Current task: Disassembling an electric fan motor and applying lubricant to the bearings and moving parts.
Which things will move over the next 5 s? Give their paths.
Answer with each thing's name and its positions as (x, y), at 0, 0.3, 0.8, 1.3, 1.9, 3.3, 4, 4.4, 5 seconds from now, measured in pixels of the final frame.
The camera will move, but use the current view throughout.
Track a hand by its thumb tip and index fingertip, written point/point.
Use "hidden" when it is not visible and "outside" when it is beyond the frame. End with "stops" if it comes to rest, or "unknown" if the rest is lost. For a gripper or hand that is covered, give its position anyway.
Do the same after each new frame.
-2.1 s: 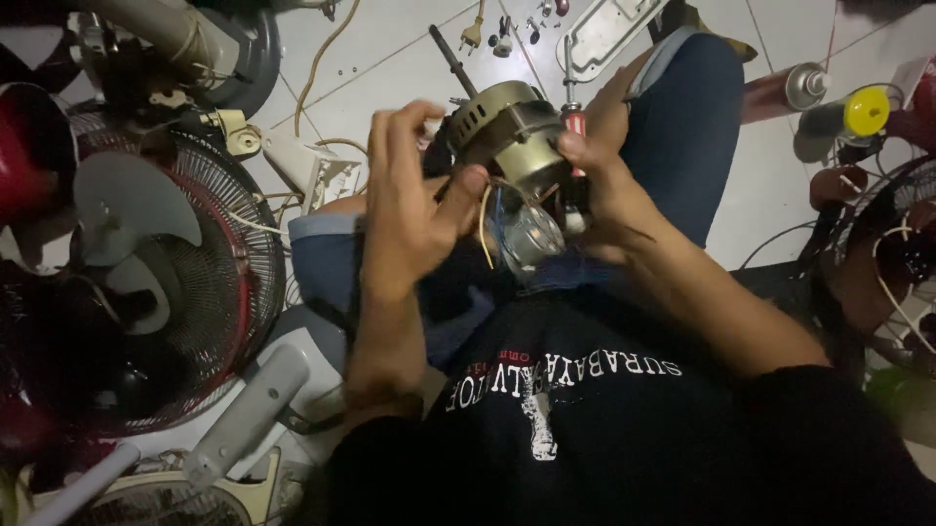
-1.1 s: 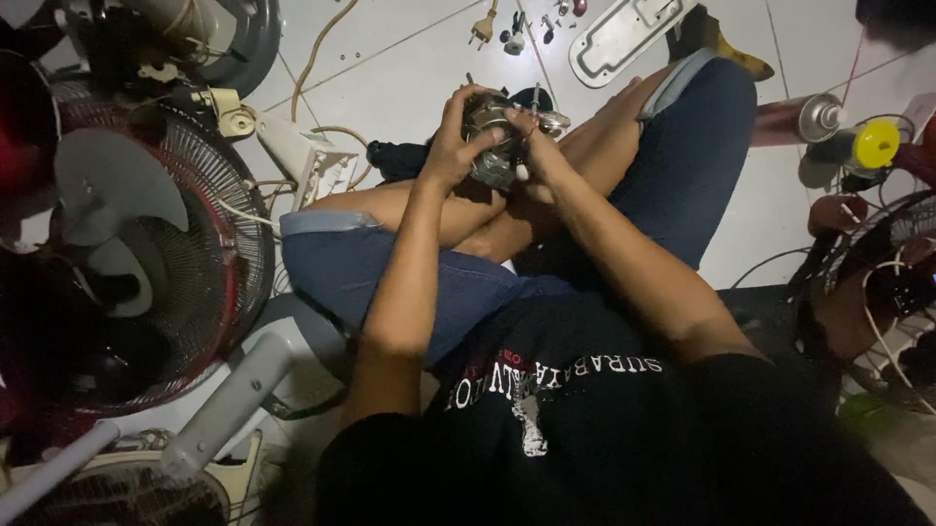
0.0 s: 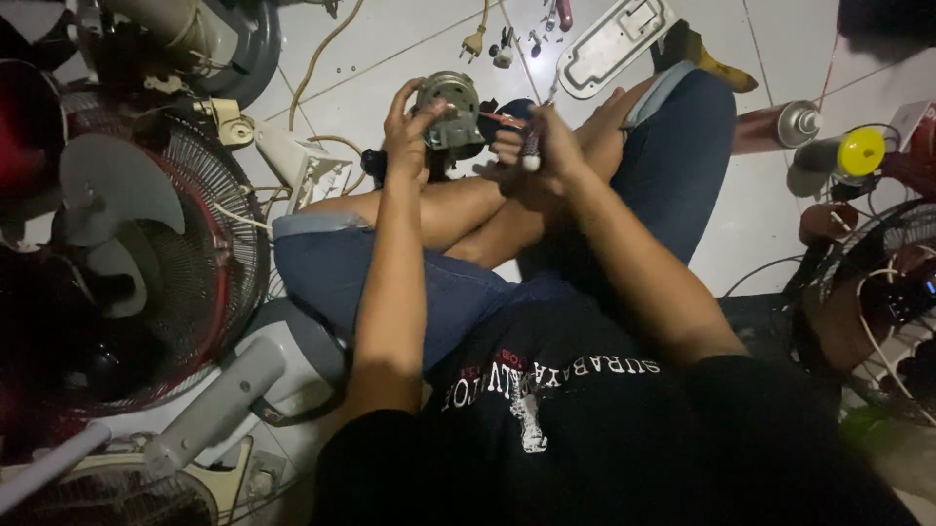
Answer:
metal fan motor: (449, 113) (432, 85) (416, 70) (400, 81) (397, 83) (409, 162) (386, 206) (372, 233) (391, 215)
red-handled screwdriver: (540, 124) (653, 72) (751, 66) (752, 52) (737, 60) (497, 45) (476, 151) (497, 192) (489, 149)
left hand: (441, 110)/(421, 80) (413, 79)/(404, 62) (393, 72)/(384, 56) (377, 73)/(363, 66) (374, 72)/(354, 62) (413, 163)/(355, 134) (386, 204)/(330, 170) (371, 232)/(314, 200) (394, 212)/(348, 192)
right hand: (536, 109)/(508, 125) (665, 56)/(636, 58) (727, 79)/(705, 75) (721, 67)/(722, 64) (717, 76)/(716, 65) (489, 54)/(494, 62) (485, 160)/(498, 151) (513, 194)/(512, 181) (475, 168)/(491, 165)

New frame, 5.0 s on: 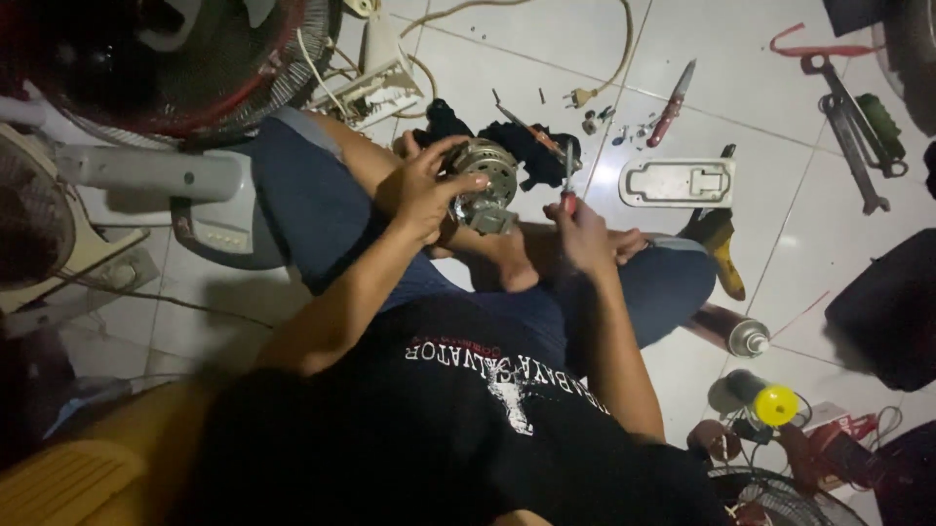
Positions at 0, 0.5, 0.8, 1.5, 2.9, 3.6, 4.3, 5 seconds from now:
metal fan motor: (484, 181) (486, 182) (491, 179) (501, 143) (530, 138) (524, 115) (529, 131) (526, 133)
red-handled screwdriver: (569, 203) (579, 197) (573, 196) (606, 204) (611, 187) (573, 188) (539, 189) (600, 164)
left hand: (493, 181)/(469, 137) (500, 187)/(476, 147) (503, 189)/(486, 145) (500, 130)/(510, 115) (529, 141)/(538, 104) (524, 115)/(528, 80) (528, 139)/(537, 100) (521, 146)/(529, 101)
right hand: (551, 206)/(556, 214) (567, 204)/(563, 206) (563, 201)/(561, 203) (589, 214)/(588, 210) (597, 194)/(591, 193) (482, 184)/(484, 157) (545, 200)/(535, 190) (603, 178)/(612, 165)

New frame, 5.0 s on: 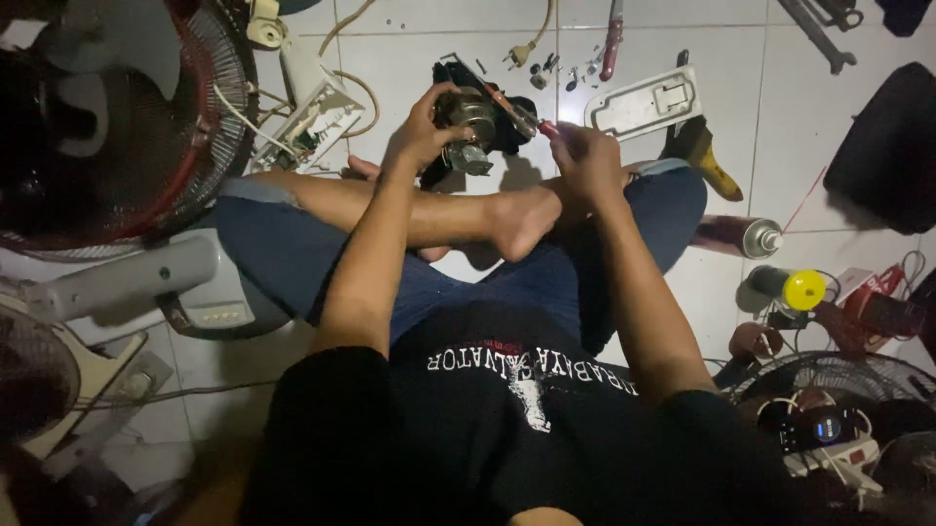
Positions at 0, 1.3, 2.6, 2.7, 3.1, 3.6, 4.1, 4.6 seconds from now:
metal fan motor: (467, 126) (478, 150) (480, 150) (480, 148) (480, 152) (478, 151) (472, 146) (463, 149)
red-handled screwdriver: (550, 131) (516, 150) (514, 147) (514, 146) (523, 148) (627, 120) (570, 137) (561, 138)
red lubricant spray can: (739, 235) (739, 235) (739, 235) (739, 235) (739, 235) (739, 235) (739, 235) (723, 212)
left hand: (466, 140)/(457, 93) (470, 158)/(459, 119) (466, 163)/(466, 122) (468, 164)/(466, 118) (475, 158)/(466, 123) (473, 155)/(468, 122) (467, 156)/(463, 121) (463, 154)/(451, 118)
right hand: (558, 145)/(562, 128) (519, 166)/(518, 150) (520, 161)/(522, 147) (520, 161)/(523, 149) (534, 164)/(538, 155) (630, 130)/(636, 125) (580, 138)/(594, 139) (732, 190)/(772, 192)

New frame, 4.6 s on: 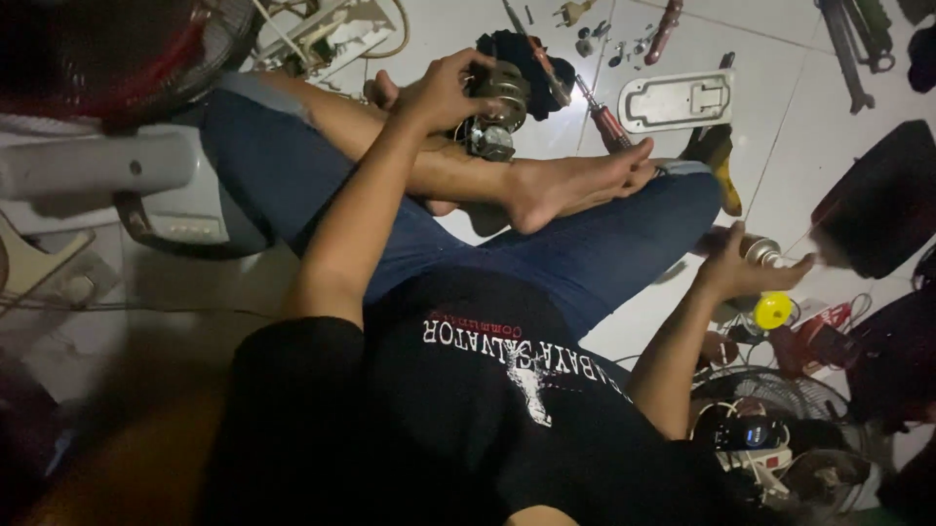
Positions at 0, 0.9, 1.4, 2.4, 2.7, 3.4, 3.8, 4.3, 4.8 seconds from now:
red lubricant spray can: (739, 248) (551, 207) (537, 185) stops
right hand: (750, 227)/(790, 241) (532, 189)/(553, 150) (512, 166)/(535, 112) (504, 168)/(532, 113) stops

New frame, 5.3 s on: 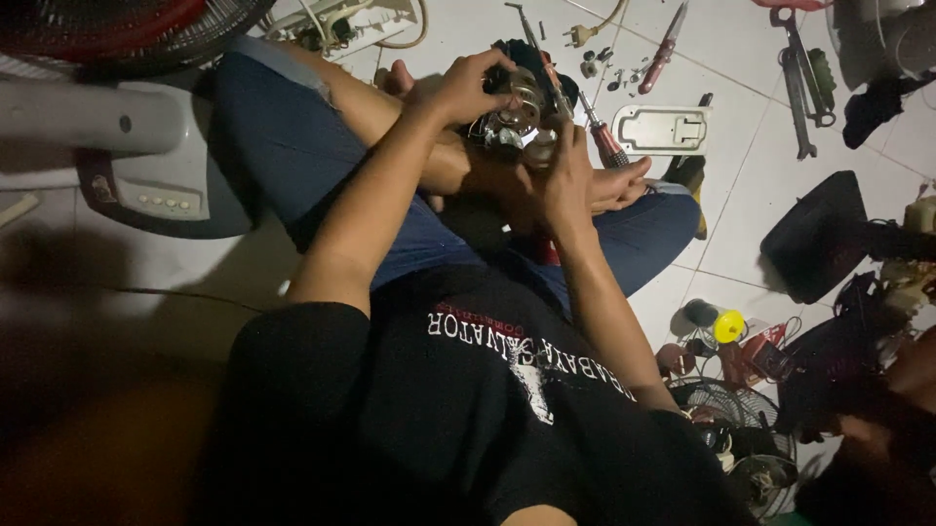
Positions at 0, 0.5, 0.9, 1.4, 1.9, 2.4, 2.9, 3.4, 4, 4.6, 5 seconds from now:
red-handled screwdriver: (600, 133) (600, 133) (600, 133) (600, 133) (600, 133) (600, 133) (600, 133) (616, 128) (628, 117) (565, 86) (574, 75)
red lubricant spray can: (546, 187) (547, 187) (589, 201) (787, 281) (708, 296) (699, 305) (706, 310) stops
left hand: (516, 108)/(510, 70) (518, 109)/(511, 72) (512, 110)/(511, 71) (513, 110)/(513, 72) (516, 113)/(519, 75) (521, 113)/(520, 72) (514, 114)/(524, 73) (505, 82)/(515, 80) stops
right hand: (523, 168)/(556, 112) (524, 168)/(554, 115) (582, 174)/(644, 127) (802, 269)/(881, 294) (716, 279)/(759, 302) (712, 293)/(745, 316) (756, 229)/(764, 221) (608, 130)/(623, 131) (615, 127)/(631, 120) (544, 97)/(558, 71) (568, 89)/(564, 73)

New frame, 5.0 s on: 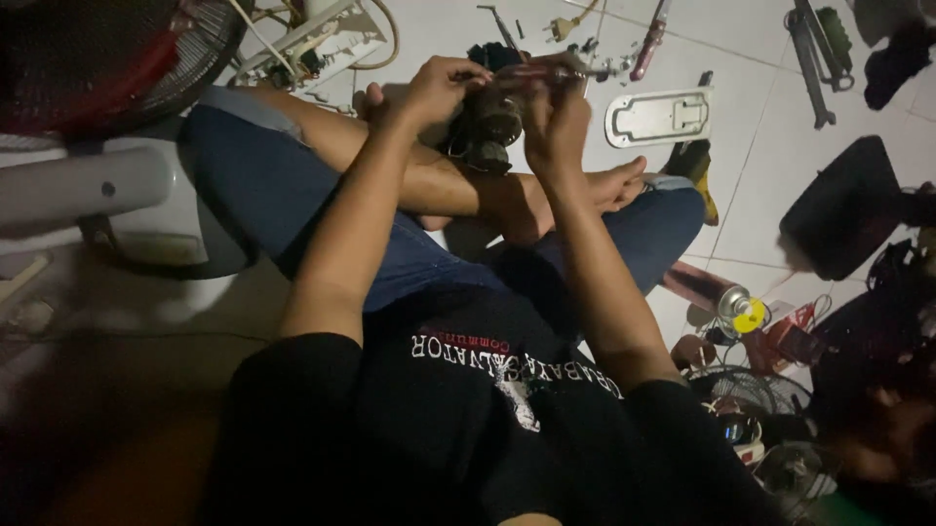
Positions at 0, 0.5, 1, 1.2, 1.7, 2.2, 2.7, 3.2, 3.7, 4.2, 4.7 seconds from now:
red-handled screwdriver: (544, 70) (530, 74) (521, 68) (519, 68) (498, 34) (504, 41) (525, 46) (571, 115) (571, 117) (551, 35) (576, 46)
left hand: (483, 84)/(489, 79) (480, 85)/(487, 79) (461, 86)/(478, 73) (460, 87)/(482, 75) (458, 87)/(455, 66) (465, 80)/(465, 68) (461, 85)/(475, 72) (477, 88)/(484, 80) (485, 105)/(484, 78) (480, 104)/(472, 54) (485, 106)/(484, 48)
right hand: (538, 84)/(532, 69) (515, 95)/(525, 65) (510, 81)/(499, 76) (502, 87)/(507, 72) (495, 56)/(504, 21) (487, 62)/(491, 32) (503, 64)/(510, 46) (574, 117)/(566, 93) (564, 138)/(575, 104) (542, 14)/(549, 35) (568, 82)/(560, 43)

